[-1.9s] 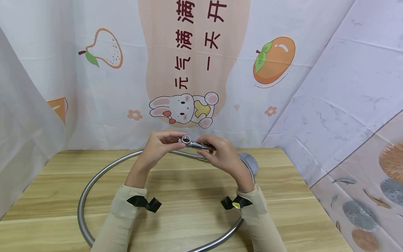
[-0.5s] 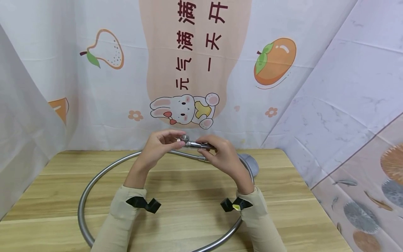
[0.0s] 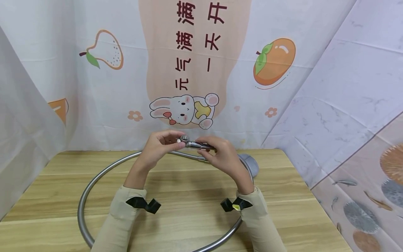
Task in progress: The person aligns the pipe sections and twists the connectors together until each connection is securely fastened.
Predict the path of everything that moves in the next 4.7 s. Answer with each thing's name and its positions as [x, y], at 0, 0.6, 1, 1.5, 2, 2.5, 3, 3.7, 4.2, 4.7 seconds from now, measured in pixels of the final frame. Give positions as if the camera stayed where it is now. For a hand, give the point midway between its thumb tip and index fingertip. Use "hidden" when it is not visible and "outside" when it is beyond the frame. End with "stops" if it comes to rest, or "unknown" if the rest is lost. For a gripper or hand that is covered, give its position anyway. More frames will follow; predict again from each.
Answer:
small metal angle valve: [184, 140] [186, 142] [184, 141] [184, 141] [185, 141] [189, 145] [189, 146] [190, 147] [188, 143] [190, 143]
left hand: [182, 141] [182, 139] [182, 140] [183, 142] [183, 142] [187, 147] [188, 148] [188, 149] [187, 144] [187, 145]

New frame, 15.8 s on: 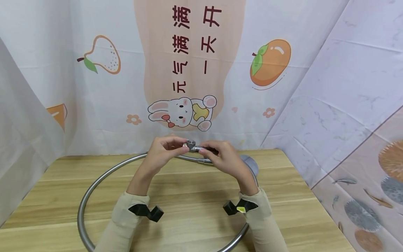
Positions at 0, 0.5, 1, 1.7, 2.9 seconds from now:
small metal angle valve: [190, 145] [191, 145] [190, 145] [189, 146] [171, 140]
flexible metal shower hose with shower head: [198, 149] [198, 149] [198, 149] [199, 149] [184, 143]
left hand: [187, 147] [186, 148] [186, 148] [185, 148] [164, 141]
right hand: [196, 152] [197, 152] [197, 153] [197, 153] [211, 148]

